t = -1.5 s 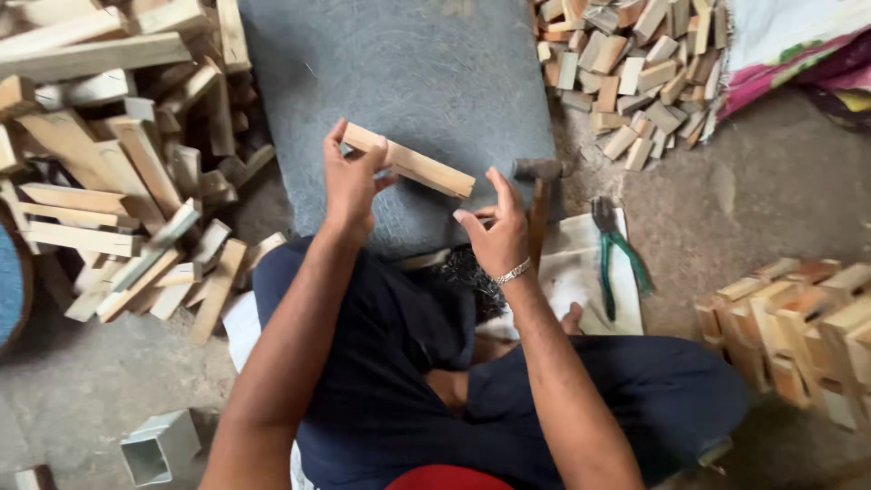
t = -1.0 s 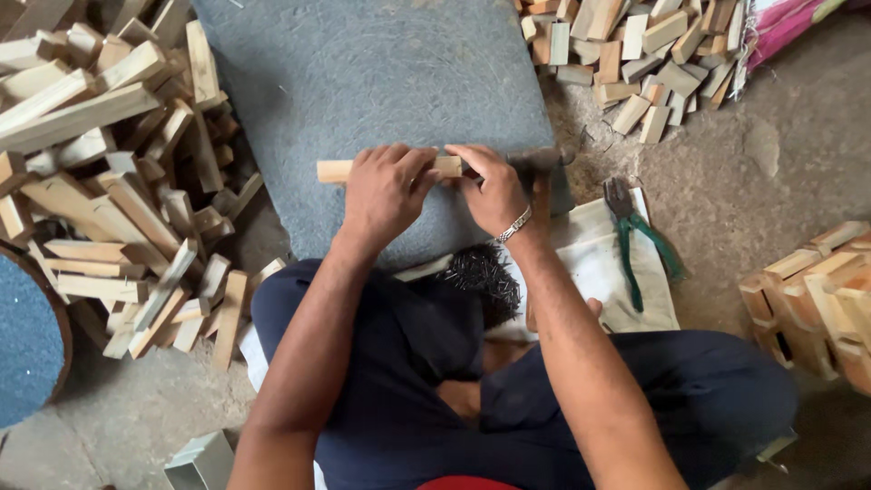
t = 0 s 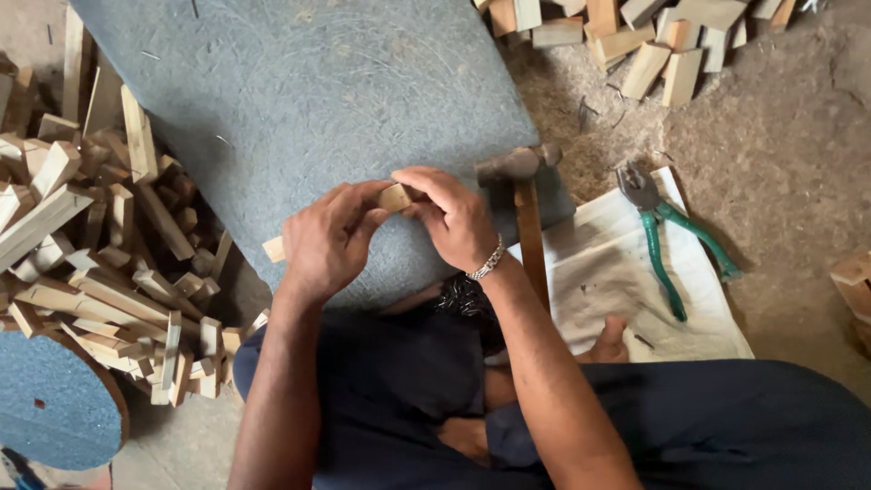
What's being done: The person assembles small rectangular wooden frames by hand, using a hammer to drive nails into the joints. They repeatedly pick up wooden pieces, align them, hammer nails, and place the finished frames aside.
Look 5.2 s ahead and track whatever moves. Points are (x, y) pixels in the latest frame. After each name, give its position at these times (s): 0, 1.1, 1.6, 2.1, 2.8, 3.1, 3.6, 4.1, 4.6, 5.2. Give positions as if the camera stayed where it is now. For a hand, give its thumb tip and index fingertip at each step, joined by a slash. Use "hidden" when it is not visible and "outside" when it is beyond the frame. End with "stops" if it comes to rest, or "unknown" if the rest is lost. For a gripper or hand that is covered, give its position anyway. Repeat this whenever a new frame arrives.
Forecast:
hammer with wooden handle: (527, 218) (523, 262) (552, 310) (695, 443) (492, 236) (603, 266) (554, 255) (553, 303) stops
rectangular wooden frame: (338, 225) (356, 237) (353, 230) (355, 235) (357, 226) (356, 236) (359, 252) (424, 424) (657, 467) outside
left hand: (384, 211)/(384, 184) (401, 227)/(380, 214) (401, 224)/(379, 211) (400, 224)/(376, 212) (406, 219)/(385, 206) (403, 225)/(380, 213) (407, 251)/(390, 232) (394, 437)/(365, 401) (544, 409)/(534, 356) (499, 289)/(497, 267)
right hand: (412, 201)/(399, 170) (501, 328)/(506, 300) (475, 382)/(497, 338) (506, 408)/(543, 371) (491, 316)/(517, 297) (509, 345)/(542, 310) (530, 305)/(538, 301) (533, 371)/(580, 361) outside outside

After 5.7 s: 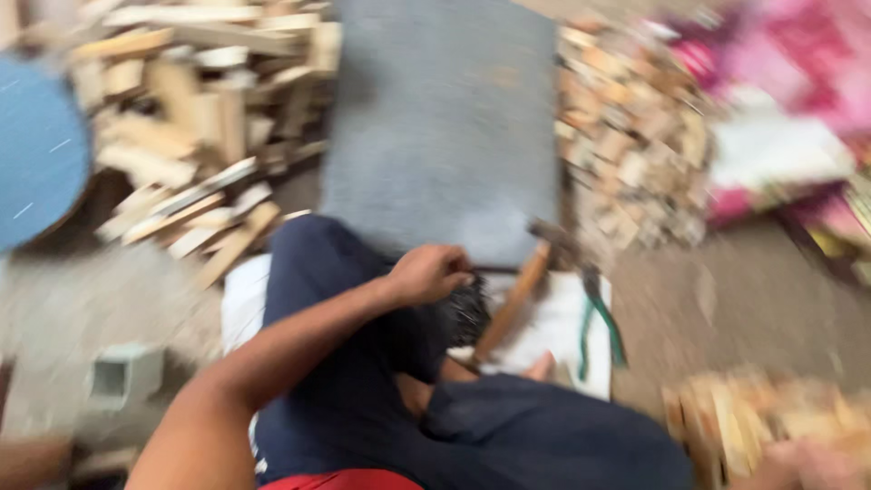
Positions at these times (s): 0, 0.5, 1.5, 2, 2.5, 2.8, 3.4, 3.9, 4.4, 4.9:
long pale wooden strip: hidden (77, 16) (265, 205) (402, 206) (435, 144) (421, 151) (412, 163) (395, 188) (454, 144) (525, 141)
small pale wooden block: hidden hidden hidden hidden hidden (598, 195) (606, 226) (489, 239) (465, 226) (472, 210)
left hand: (464, 280)/(461, 270) (228, 76)/(221, 35) (377, 187)/(371, 169) (439, 203)/(449, 184) (460, 193)/(464, 174) (460, 190)/(465, 178) (465, 192)/(472, 180) (466, 233)/(472, 210) (457, 219)/(466, 205) (465, 216)/(470, 196)
right hand: (628, 376)/(658, 370) (523, 346)/(545, 317) (520, 349)/(530, 333) (523, 353)/(530, 337) (603, 237)/(607, 230) (597, 211)/(597, 184) (611, 245)/(633, 219) (487, 249)/(499, 224) (473, 234)/(475, 203) (467, 223)/(475, 194)

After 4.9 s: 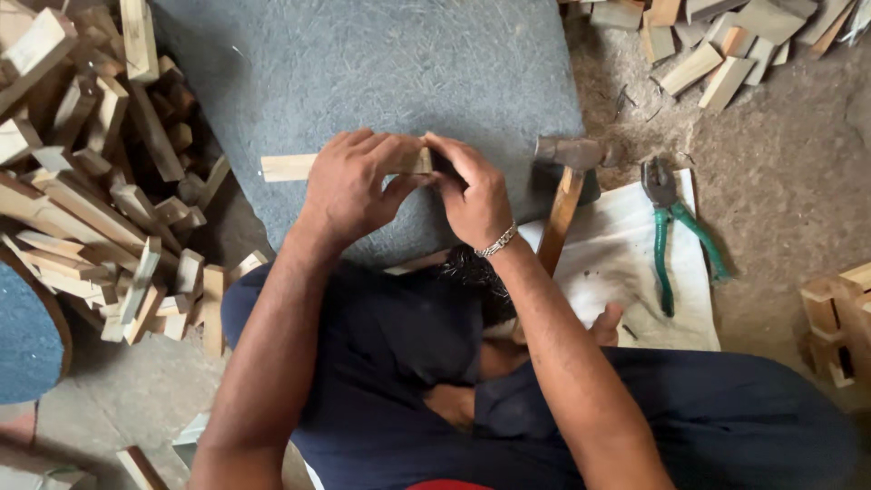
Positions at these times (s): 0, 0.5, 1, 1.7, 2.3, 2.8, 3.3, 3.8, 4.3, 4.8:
hammer with wooden handle: (561, 211) (561, 211) (561, 211) (587, 190) (806, 251) (642, 174) (548, 211) (557, 223) (573, 234) (546, 210)
long pale wooden strip: (343, 165) (345, 170) (344, 171) (363, 168) (373, 171) (371, 166) (371, 175) (349, 190) (380, 176) (388, 178)
small pale wooden block: (433, 166) (430, 172) hidden hidden hidden hidden hidden hidden (367, 130) (370, 133)
left hand: (423, 184)/(415, 157) (428, 183)/(415, 154) (423, 186)/(421, 156) (429, 169)/(421, 167) (436, 171)/(428, 166) (437, 171)/(424, 164) (432, 175)/(419, 166) (422, 189)/(404, 155) (411, 180)/(333, 117) (412, 179)/(314, 122)
right hand: (440, 178)/(430, 140) (442, 177)/(429, 140) (493, 196)/(515, 164) (515, 327)/(530, 309) (536, 389)/(589, 341) (517, 309)/(548, 291) (488, 311)/(500, 303) (497, 300)/(506, 299) (503, 333)/(517, 303) (481, 325)/(515, 279)

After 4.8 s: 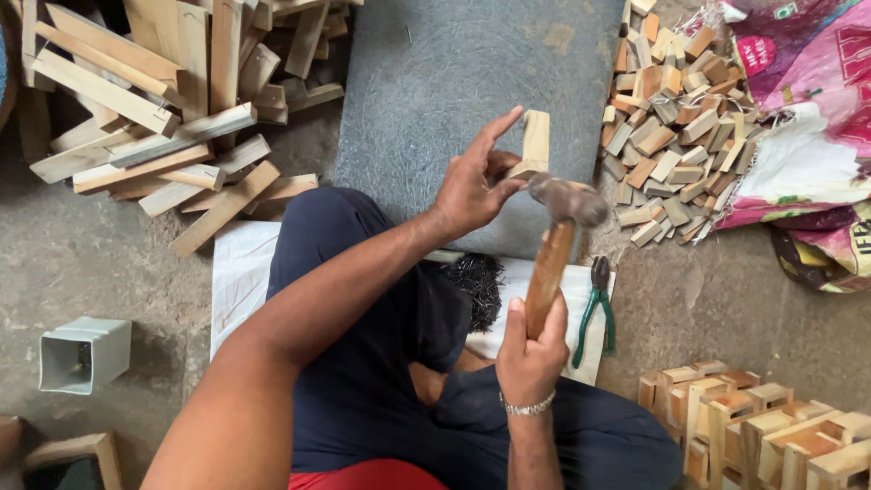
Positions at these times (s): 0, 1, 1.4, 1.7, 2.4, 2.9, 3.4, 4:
hammer with wooden handle: (551, 259) (564, 284) (559, 264) (566, 225) (630, 250) (676, 289) (564, 243) (478, 254)
long pale wooden strip: (517, 171) (510, 152) (455, 178) (454, 179) (455, 180) (457, 176) (470, 177) (536, 209)
left hand: (526, 183)/(511, 105) (521, 154)/(504, 146) (497, 172)/(492, 168) (497, 176)/(493, 172) (493, 175)/(494, 174) (496, 170)/(496, 171) (512, 169)/(512, 157) (532, 197)/(533, 178)
right hand: (516, 303)/(549, 284) (522, 321)/(534, 310) (519, 309)/(536, 290) (528, 281)/(553, 261) (567, 287)/(589, 281) (604, 338)/(674, 325) (533, 277)/(542, 274) (512, 264)/(559, 241)

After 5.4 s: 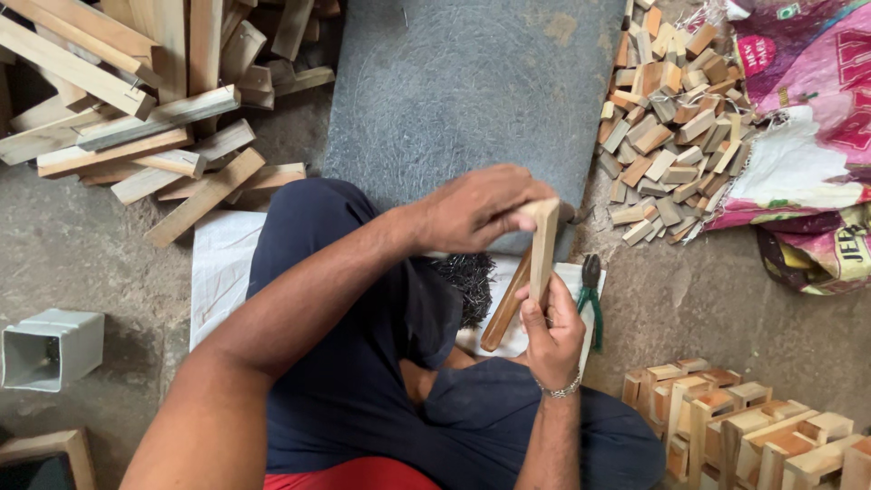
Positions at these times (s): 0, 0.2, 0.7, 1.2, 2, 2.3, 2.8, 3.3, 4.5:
long pale wooden strip: (543, 259) (561, 282) (540, 375) (550, 429) (532, 406) (537, 402) (539, 314) (485, 178) (472, 167)
small pale wooden block: (536, 210) (549, 257) (494, 350) (477, 408) (459, 397) (467, 391) hidden hidden hidden
small orange wooden block: hidden hidden hidden hidden hidden hidden hidden (631, 208) (528, 243)
left hand: (532, 230)/(556, 204) (542, 277)/(576, 247) (507, 363)/(521, 363) (496, 435)/(502, 434) (477, 407)/(486, 413) (480, 403)/(490, 403) (479, 304)/(521, 258) (455, 156)/(468, 153) (499, 204)/(532, 199)
right hand: (527, 300)/(537, 269) (538, 294)/(561, 270) (524, 364)/(538, 351) (479, 458)/(530, 402) (465, 442)/(510, 385) (469, 432)/(514, 379) (486, 285)/(506, 262) (635, 199)/(650, 192) (521, 249)/(538, 225)

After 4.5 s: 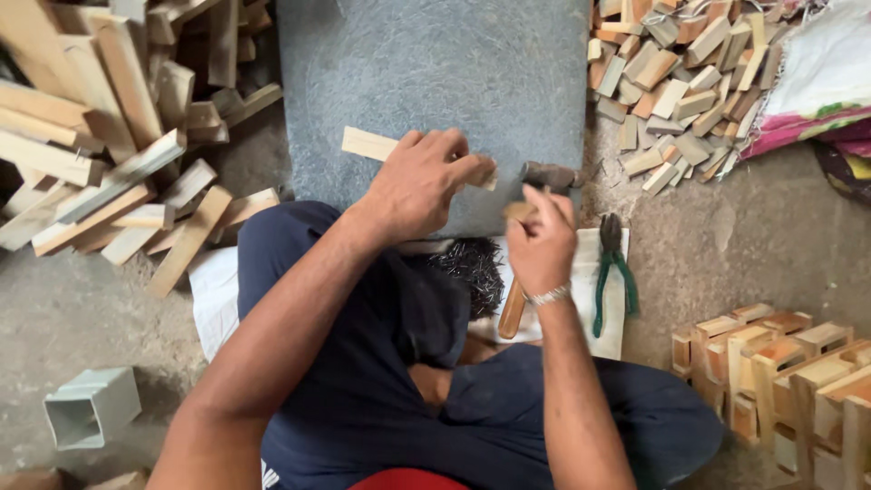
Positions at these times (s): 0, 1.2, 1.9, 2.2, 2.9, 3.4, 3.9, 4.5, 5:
hammer with wooden handle: (528, 252) (528, 252) (528, 252) (528, 252) (535, 243) (576, 272) (582, 296) (547, 262) (538, 240)
long pale wooden strip: (415, 158) (376, 156) (376, 155) (380, 157) (415, 149) (428, 143) (432, 142) (465, 156) (467, 157)
small pale wooden block: hidden hidden hidden hidden hidden (359, 136) (361, 135) (485, 177) (528, 168)
small orange wooden block: (520, 212) (482, 174) (491, 172) (489, 172) hidden hidden hidden (502, 157) (431, 150)
left hand: (458, 187)/(491, 171) (481, 183)/(493, 151) (482, 181)/(491, 152) (476, 184)/(493, 154) (467, 178)/(482, 92) (468, 173)/(476, 81) (470, 171)/(480, 79) (477, 184)/(474, 147) (396, 148)/(394, 132)
right hand: (515, 221)/(526, 190) (480, 182)/(491, 150) (481, 181)/(494, 149) (485, 188)/(505, 156) (518, 300)/(517, 281) (492, 291)/(513, 277) (518, 306)/(513, 307) (519, 286)/(517, 292) (501, 256)/(504, 262)

